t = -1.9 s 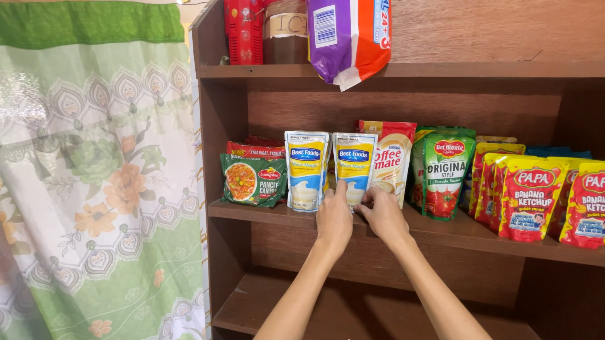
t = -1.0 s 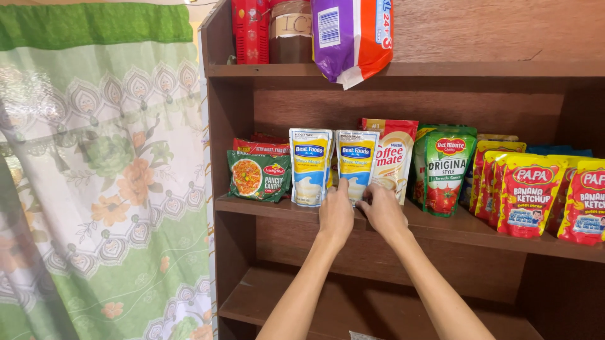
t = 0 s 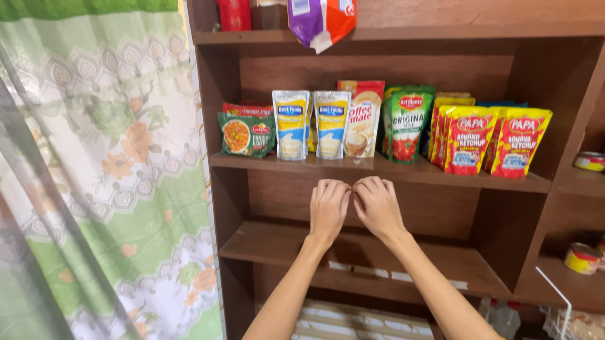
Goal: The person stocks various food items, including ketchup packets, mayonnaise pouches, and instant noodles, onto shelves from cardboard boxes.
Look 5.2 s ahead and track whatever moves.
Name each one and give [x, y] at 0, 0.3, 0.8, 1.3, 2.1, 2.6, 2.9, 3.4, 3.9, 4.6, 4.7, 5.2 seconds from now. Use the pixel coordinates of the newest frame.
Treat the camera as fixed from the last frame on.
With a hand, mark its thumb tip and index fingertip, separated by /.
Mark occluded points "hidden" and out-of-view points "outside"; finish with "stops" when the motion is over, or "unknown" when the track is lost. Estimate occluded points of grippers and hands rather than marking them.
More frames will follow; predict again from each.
left hand: [349, 193]/[348, 189] [365, 235]/[364, 233] outside outside outside outside outside outside outside outside outside outside
right hand: [355, 197]/[355, 191] [370, 240]/[369, 235] outside outside outside outside outside outside outside outside outside outside

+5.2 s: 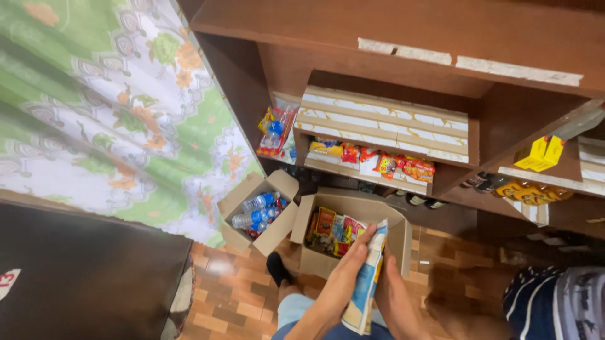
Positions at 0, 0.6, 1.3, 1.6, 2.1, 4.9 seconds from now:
Best Foods mayonnaise pouch: [367, 277] [395, 273] [378, 275] [382, 282] [399, 283] [353, 248]
left hand: [363, 248]/[374, 230] [406, 287]/[391, 240] [375, 257]/[378, 254] [378, 262]/[364, 229] [420, 316]/[404, 297] [350, 241]/[366, 241]
right hand: [393, 255]/[372, 243] [412, 265]/[407, 232] [405, 260]/[383, 252] [405, 264]/[382, 260] [390, 291]/[389, 295] unknown

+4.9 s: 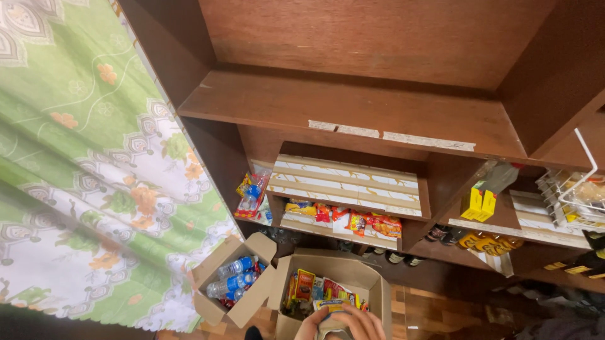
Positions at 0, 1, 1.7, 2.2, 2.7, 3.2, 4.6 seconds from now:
Best Foods mayonnaise pouch: [333, 316] [340, 280] [331, 269] [345, 281] [344, 276] [342, 290] [321, 274]
left hand: [326, 307]/[342, 305] [333, 261]/[351, 259] [323, 255]/[345, 253] [335, 258]/[361, 263] [336, 263]/[349, 257] [348, 276]/[349, 265] [321, 260]/[319, 248]

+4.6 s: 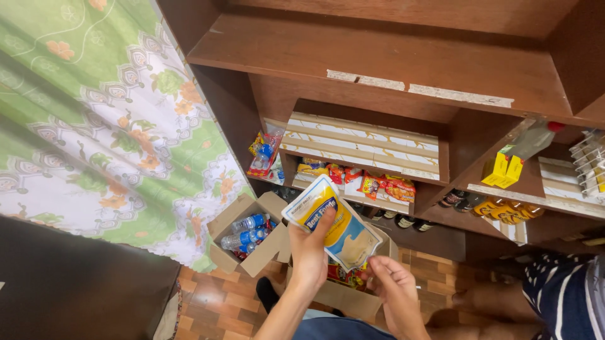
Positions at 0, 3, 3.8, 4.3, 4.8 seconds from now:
Best Foods mayonnaise pouch: [333, 225] [359, 247] [342, 230] [343, 57] hidden
left hand: [333, 211]/[332, 199] [363, 248]/[365, 244] [340, 232]/[353, 222] outside outside

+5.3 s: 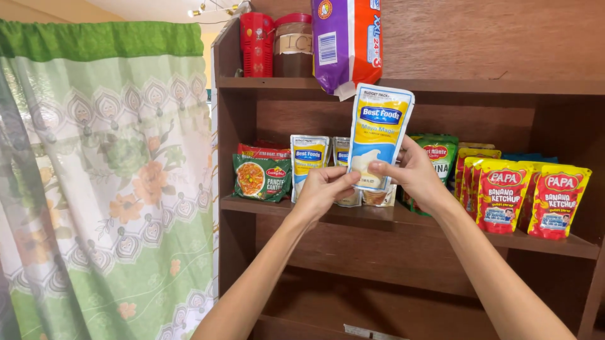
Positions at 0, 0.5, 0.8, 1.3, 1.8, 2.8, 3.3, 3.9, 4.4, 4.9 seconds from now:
Best Foods mayonnaise pouch: [378, 138] [356, 155] [348, 176] [349, 186] [347, 185] [354, 186] [354, 186] [350, 185] [350, 185] hidden
left hand: [357, 173]/[361, 177] [350, 187]/[347, 178] [343, 203]/[340, 190] [342, 211]/[332, 191] [338, 212]/[331, 191] [323, 211]/[313, 190] [326, 212]/[317, 193] [405, 293]/[404, 290] outside outside
right hand: [373, 162]/[376, 137] [354, 179]/[357, 156] [344, 196]/[352, 172] [347, 214]/[353, 199] [344, 215]/[354, 200] [351, 215]/[362, 199] [351, 217]/[365, 197] [409, 296]/[409, 287] outside outside

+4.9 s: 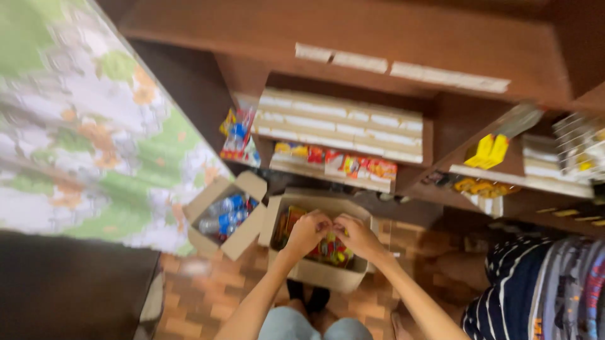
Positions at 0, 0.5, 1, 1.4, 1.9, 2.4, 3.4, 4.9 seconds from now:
red and yellow Datu Puti pouch: hidden [329, 228] [329, 228] [331, 218] [339, 216] [318, 196] stops
red and yellow Datu Puti pouch: hidden [312, 225] [312, 225] [312, 225] [312, 225] [312, 225] [322, 216] [307, 233]
orange sauce sachet with yellow border: [295, 220] [295, 220] [295, 220] [300, 209] [330, 216] stops
left hand: [329, 229]/[329, 226] [315, 240]/[315, 239] [298, 228]/[296, 217] [308, 220]/[304, 214] [319, 227]/[321, 224] [306, 214]/[308, 209] [318, 245]/[324, 236] [296, 217]/[295, 213]
right hand: [334, 232]/[334, 226] [319, 247]/[318, 244] [315, 239]/[315, 234] [322, 232]/[320, 219] [348, 224]/[353, 220] [330, 244]/[335, 224] [331, 233]/[335, 230] [309, 263]/[303, 264]

